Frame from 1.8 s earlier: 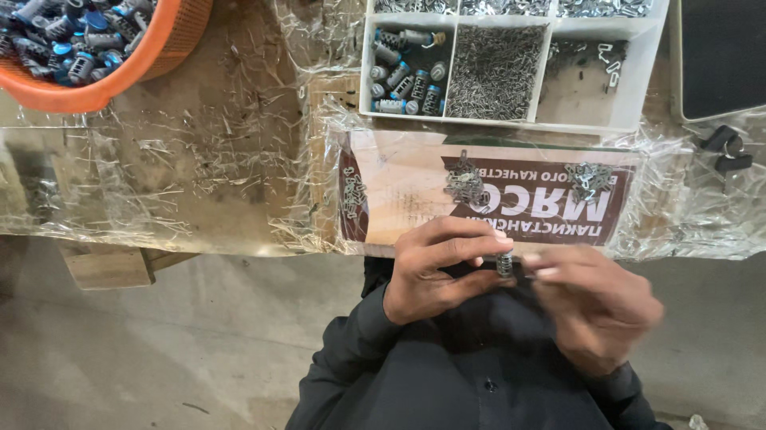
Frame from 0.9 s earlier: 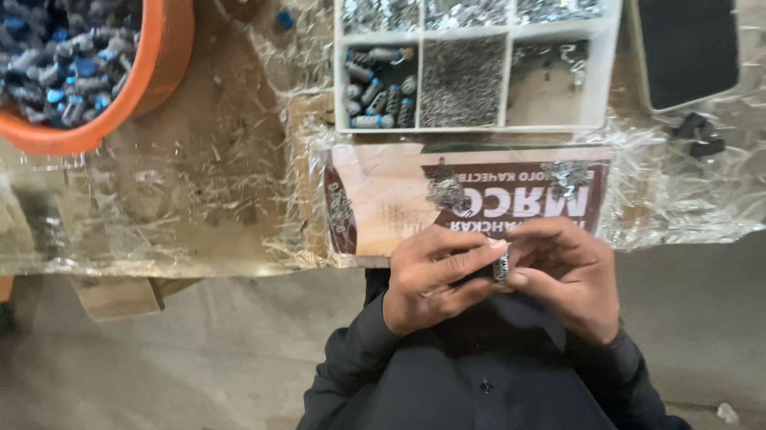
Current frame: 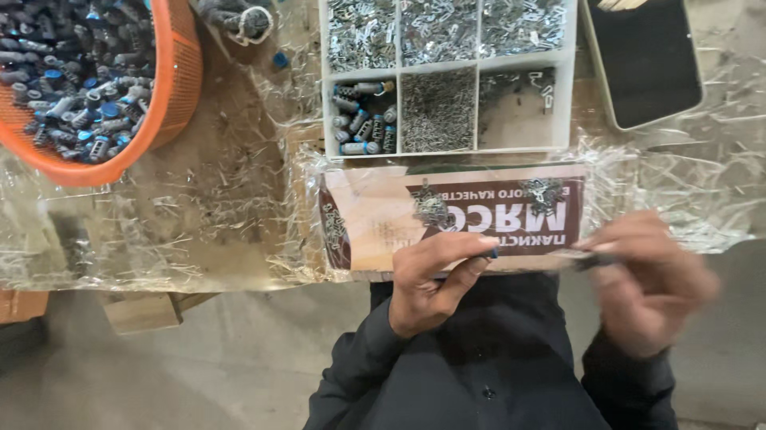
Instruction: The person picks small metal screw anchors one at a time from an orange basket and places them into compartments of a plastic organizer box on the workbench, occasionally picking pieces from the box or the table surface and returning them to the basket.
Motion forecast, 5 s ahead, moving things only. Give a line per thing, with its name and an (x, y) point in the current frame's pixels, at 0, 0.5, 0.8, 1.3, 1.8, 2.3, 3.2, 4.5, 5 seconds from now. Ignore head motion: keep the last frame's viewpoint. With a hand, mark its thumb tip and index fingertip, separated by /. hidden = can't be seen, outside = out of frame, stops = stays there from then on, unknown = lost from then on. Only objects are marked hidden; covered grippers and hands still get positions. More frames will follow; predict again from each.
grey lock cylinder with blue cap: (485, 256) (480, 254) (479, 247) (457, 246) hidden hidden hidden hidden hidden
black-headed keys on a ring: (591, 259) (532, 248) (494, 242) (479, 244) hidden hidden hidden hidden hidden
black-headed keys on a ring: hidden hidden hidden hidden hidden hidden (702, 138) hidden (735, 124)
left hand: (483, 260)/(484, 239) (476, 264)/(480, 240) (471, 258)/(475, 237) (452, 257)/(445, 241) (398, 232)/(379, 216) (389, 233)/(374, 217) (398, 233)/(382, 219) (536, 272)/(567, 236) (385, 120)/(380, 104)
right hand: (602, 256)/(603, 243) (539, 243)/(550, 234) (499, 239)/(505, 229) (484, 245)/(476, 230) (584, 108)/(621, 20) outside (704, 150)/(719, 148) unknown

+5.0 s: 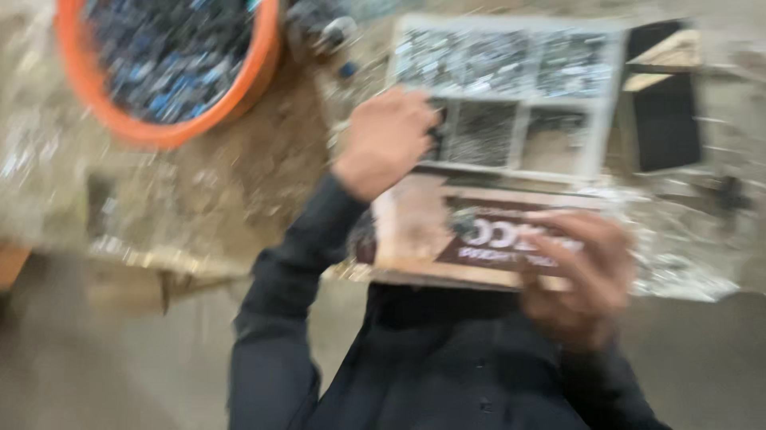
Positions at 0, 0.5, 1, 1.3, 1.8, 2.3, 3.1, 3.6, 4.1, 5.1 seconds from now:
grey lock cylinder with blue cap: hidden hidden (460, 173) (504, 200) (467, 137) (475, 116) (476, 120) stops
left hand: (429, 140)/(428, 126) (426, 144)/(432, 128) (462, 185)/(461, 162) (493, 218)/(502, 182) (473, 157)/(456, 117) (476, 136)/(472, 97) (478, 134)/(475, 98) (478, 137)/(477, 103) (478, 138)/(477, 103) (475, 136)/(469, 101)
right hand: (521, 255)/(529, 236) (489, 223)/(497, 204) (492, 211)/(515, 182) (512, 212)/(517, 189) (538, 133)/(546, 114) (505, 105)/(512, 95) (499, 122)/(498, 112) (497, 128)/(497, 116) (501, 128)/(500, 116) (498, 135)/(498, 120)

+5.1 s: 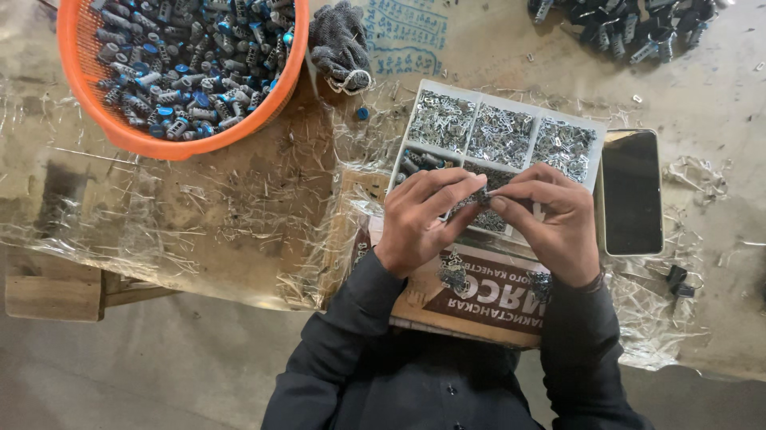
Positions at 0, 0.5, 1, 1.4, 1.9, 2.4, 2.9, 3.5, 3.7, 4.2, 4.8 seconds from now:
left hand: (477, 207)/(480, 178) (469, 209)/(485, 180) (475, 205)/(482, 173) (479, 201)/(486, 169) (486, 198)/(485, 167) (485, 203)/(488, 170) (493, 204)/(488, 173) (486, 202)/(490, 171) (487, 200)/(491, 172) (488, 204)/(486, 172) (480, 210)/(476, 178)
right hand: (495, 207)/(497, 194) (491, 208)/(494, 196) (502, 190)/(515, 170) (490, 195)/(495, 185) (502, 183)/(504, 176) (504, 183)/(506, 178) (503, 180)/(507, 178) (507, 187)/(507, 181) (502, 186)/(506, 181) (507, 187)/(504, 184) (514, 192)/(516, 178)

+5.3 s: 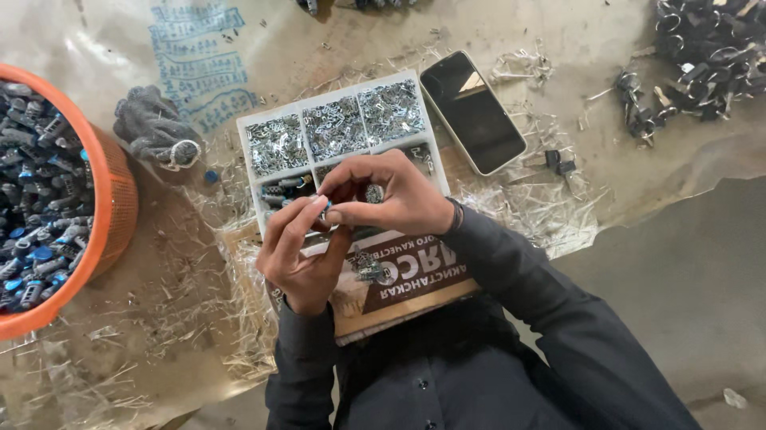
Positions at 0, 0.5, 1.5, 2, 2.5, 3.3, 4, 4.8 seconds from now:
grey lock cylinder with blue cap: (326, 215) (247, 292) (353, 347) (407, 337) (408, 334) (378, 326) (415, 325) (413, 321)
left hand: (341, 219)/(319, 201) (288, 302)/(226, 283) (368, 356)/(339, 336) (415, 350)/(392, 323) (417, 347)/(396, 321) (388, 339)/(364, 317) (422, 340)/(401, 315) (421, 337)/(403, 309)
right hand: (331, 217)/(322, 192) (405, 293)/(400, 283) (405, 343)/(402, 336) (422, 326)/(424, 324) (428, 318)/(421, 323) (421, 324)/(414, 285) (435, 322)/(432, 314) (436, 312)/(434, 301)

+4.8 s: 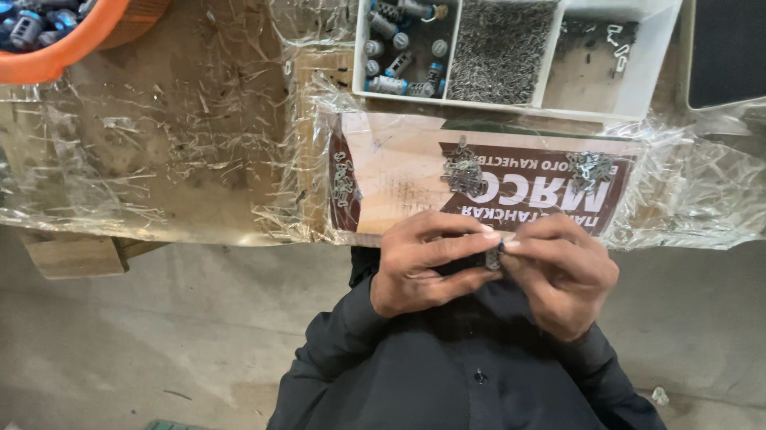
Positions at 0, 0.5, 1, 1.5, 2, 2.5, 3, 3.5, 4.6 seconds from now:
grey lock cylinder with blue cap: (493, 256) (489, 253) (504, 253) (510, 261) (505, 261) (476, 263) (344, 258) (405, 234) (367, 264)
left hand: (490, 274)/(492, 239) (488, 270)/(486, 235) (502, 274)/(504, 236) (503, 273)/(509, 241) (502, 274)/(510, 245) (466, 274)/(461, 247) (360, 272)/(326, 247) (412, 246)/(387, 217) (385, 272)/(345, 256)
right hand: (508, 250)/(515, 239) (535, 245)/(588, 208) (534, 286)/(544, 281) (516, 255)/(531, 254) (505, 265)/(519, 260) (502, 248)/(503, 227) (412, 248)/(396, 226) (459, 238)/(468, 235) (443, 210)/(440, 187)

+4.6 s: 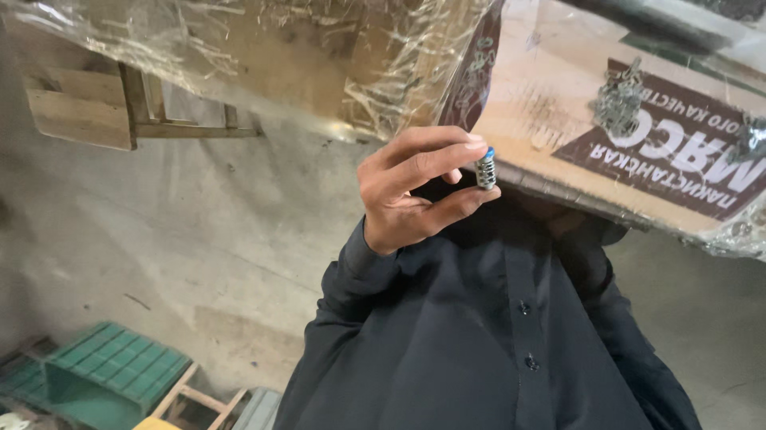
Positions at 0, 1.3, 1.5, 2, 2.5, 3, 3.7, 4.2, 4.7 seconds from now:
grey lock cylinder with blue cap: (486, 168) (596, 231) (606, 218) (620, 211) (631, 209) (633, 202) (649, 214) (637, 208) (628, 202)
left hand: (492, 189)/(475, 146) (584, 248)/(606, 213) (586, 234)/(617, 199) (603, 227)/(632, 187) (612, 226)/(646, 190) (617, 224)/(653, 180) (624, 232)/(667, 189) (614, 226)/(654, 181) (609, 219)/(642, 178)
right hand: (499, 175)/(503, 151) (636, 255)/(651, 258) (599, 237)/(615, 234) (609, 224)/(620, 221) (608, 228)/(620, 217) (630, 209)/(711, 176) (643, 227)/(673, 228) (623, 220)/(653, 219) (610, 224)/(619, 200)

